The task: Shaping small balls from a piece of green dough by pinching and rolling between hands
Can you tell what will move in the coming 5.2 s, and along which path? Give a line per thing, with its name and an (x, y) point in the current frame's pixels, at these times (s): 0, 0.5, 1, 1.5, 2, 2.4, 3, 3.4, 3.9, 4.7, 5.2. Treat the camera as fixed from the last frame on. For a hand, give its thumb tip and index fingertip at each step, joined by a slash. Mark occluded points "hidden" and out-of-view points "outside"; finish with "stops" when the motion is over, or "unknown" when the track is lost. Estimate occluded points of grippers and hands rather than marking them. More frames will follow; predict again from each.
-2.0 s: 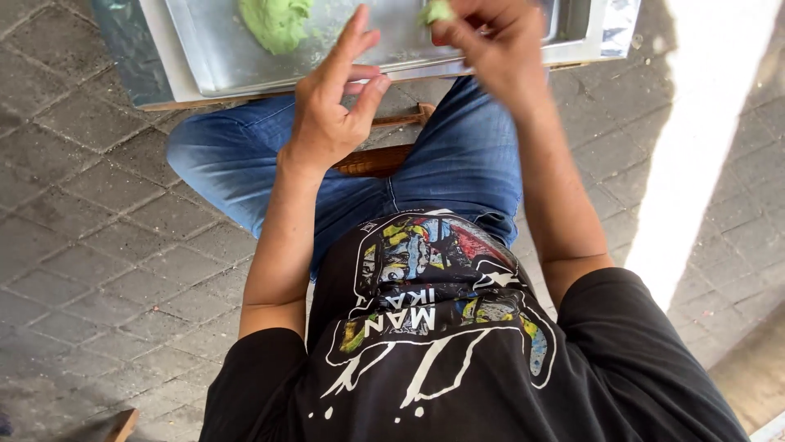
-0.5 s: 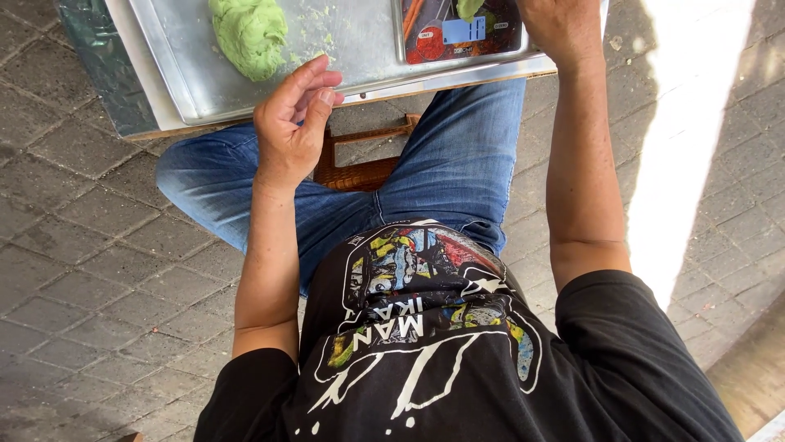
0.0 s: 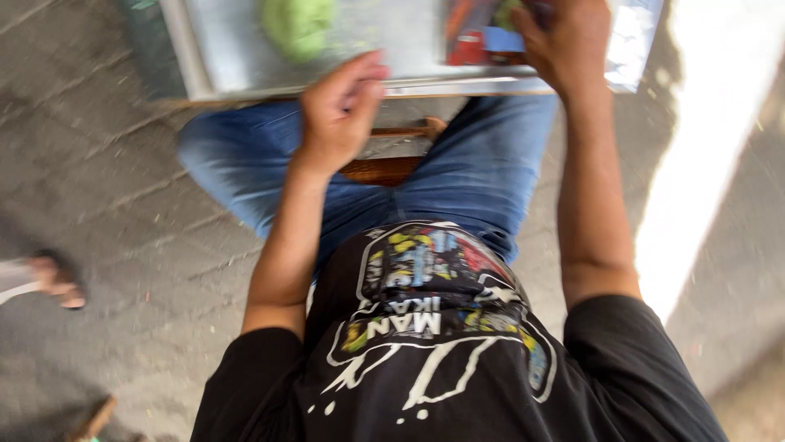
small piece of green dough: (505, 14) (345, 104) (357, 124) (471, 107) (524, 120) (495, 107) (511, 110) (475, 104) (439, 137) (445, 88) (424, 99)
left hand: (382, 88)/(382, 57) (420, 81)/(413, 42) (388, 105)/(391, 94) (443, 106)/(451, 69) (470, 112)/(479, 78) (442, 94)/(450, 68) (462, 103)/(466, 67) (433, 105)/(430, 61) (426, 132)/(435, 77) (424, 81)/(429, 50) (426, 97)/(424, 65)
right hand: (520, 12)/(544, 20) (415, 52)/(433, 50) (405, 103)/(408, 73) (426, 96)/(431, 126) (447, 109)/(426, 128) (426, 92)/(405, 128) (451, 88)/(420, 106) (654, 256)/outside (421, 106)/(412, 136) (407, 84)/(407, 95) (417, 84)/(401, 104)

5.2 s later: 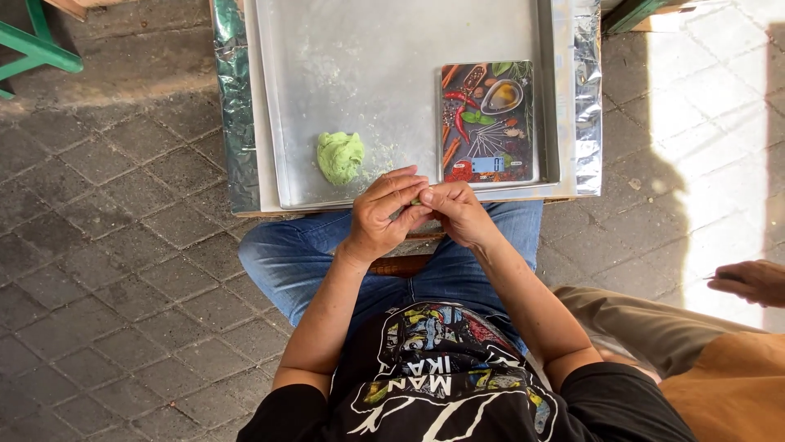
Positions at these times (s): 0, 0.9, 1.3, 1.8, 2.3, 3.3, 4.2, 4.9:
small piece of green dough: (417, 200) (419, 192) (428, 187) (423, 189) (424, 196) (407, 192) (411, 196) (415, 198)
left hand: (429, 203)/(425, 183) (425, 195)/(422, 185) (434, 204)/(425, 175) (420, 198)/(424, 181) (422, 201)/(424, 188) (408, 203)/(402, 179) (405, 204)/(408, 185) (406, 205)/(407, 195)
right hand: (423, 196)/(413, 210) (422, 191)/(411, 209) (424, 189)/(417, 204) (431, 190)/(414, 205) (439, 189)/(429, 207) (420, 198)/(418, 184) (415, 198)/(418, 191) (425, 186)/(417, 203)

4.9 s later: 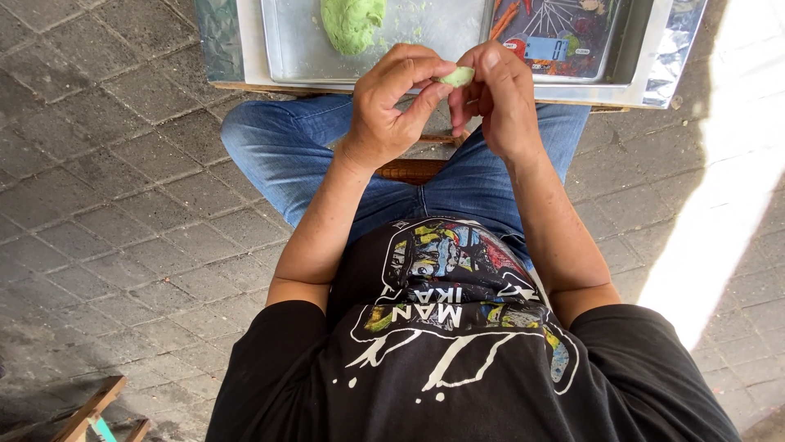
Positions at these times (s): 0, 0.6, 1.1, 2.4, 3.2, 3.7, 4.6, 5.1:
right hand: (475, 60)/(456, 86) (459, 73)/(456, 85) (472, 71)/(451, 92) (472, 71)/(451, 90) (472, 75)/(450, 80) (465, 76)/(455, 88) (472, 72)/(456, 87) (468, 79)/(447, 95)

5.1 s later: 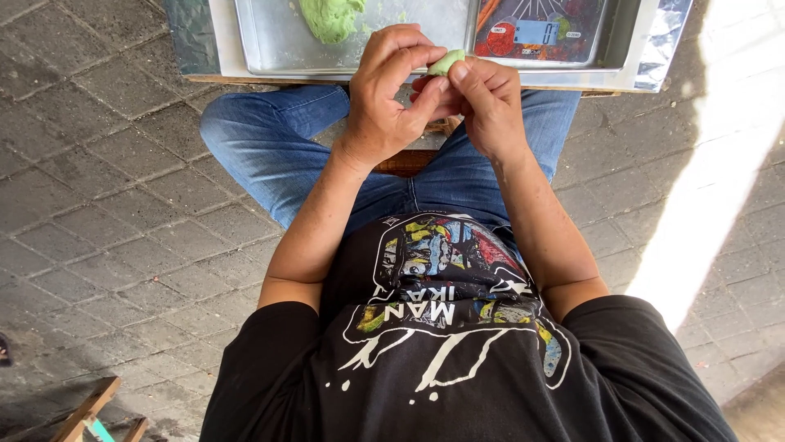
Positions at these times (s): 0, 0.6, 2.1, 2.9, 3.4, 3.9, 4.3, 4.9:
small piece of green dough: (446, 63) (444, 70) (449, 70) (454, 64) (451, 75) (445, 80) stops
left hand: (441, 72)/(441, 52) (440, 76)/(442, 58) (450, 76)/(444, 54) (451, 75)/(444, 53) (462, 85)/(449, 52) (461, 90)/(445, 59) (464, 94)/(445, 64) (441, 81)/(442, 67)
right hand: (457, 66)/(436, 83) (456, 62)/(437, 70) (457, 59)/(462, 98) (451, 61)/(445, 69) (458, 48)/(447, 81) (454, 58)/(439, 85) (456, 62)/(461, 103) (460, 62)/(432, 90)

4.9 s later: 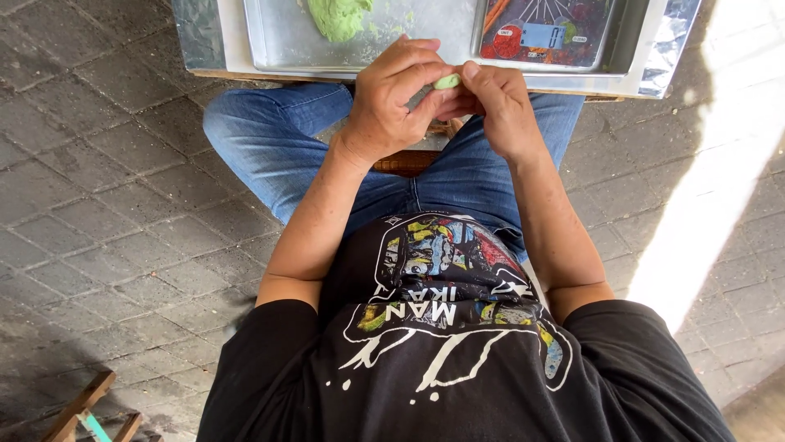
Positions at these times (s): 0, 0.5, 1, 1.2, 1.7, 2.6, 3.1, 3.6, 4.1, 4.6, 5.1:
small piece of green dough: (448, 82) (456, 64) (454, 73) (474, 65) (460, 83) (452, 63) (450, 82) (470, 81) (526, 61) (524, 73) (482, 84)
left hand: (447, 81)/(449, 67) (446, 77)/(452, 46) (454, 68)/(455, 54) (461, 68)/(468, 49) (453, 70)/(466, 52) (439, 69)/(436, 60) (426, 75)/(457, 81) (459, 76)/(448, 115) (511, 47)/(498, 89) (518, 54)/(512, 98) (479, 71)/(494, 106)
right hand: (467, 63)/(438, 90) (459, 64)/(442, 63) (468, 61)/(448, 71) (466, 69)/(460, 71) (466, 66)/(454, 92) (461, 65)/(443, 55) (461, 84)/(440, 63) (473, 85)/(462, 60) (521, 84)/(535, 40) (517, 92)/(537, 49) (469, 102)/(482, 63)

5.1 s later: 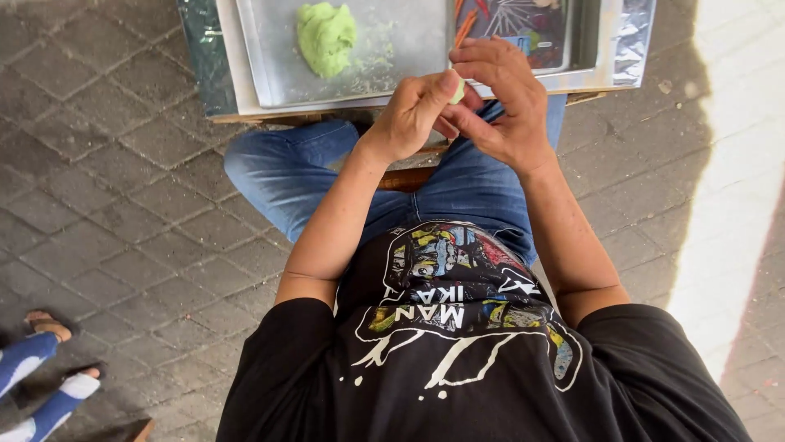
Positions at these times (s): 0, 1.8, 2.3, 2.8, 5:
small piece of green dough: (456, 91) hidden hidden (499, 19) hidden
left hand: (450, 79)/(474, 112) (407, 66)/(438, 55) (414, 73)/(442, 61) (445, 82)/(450, 66) (340, 31)/(341, 34)

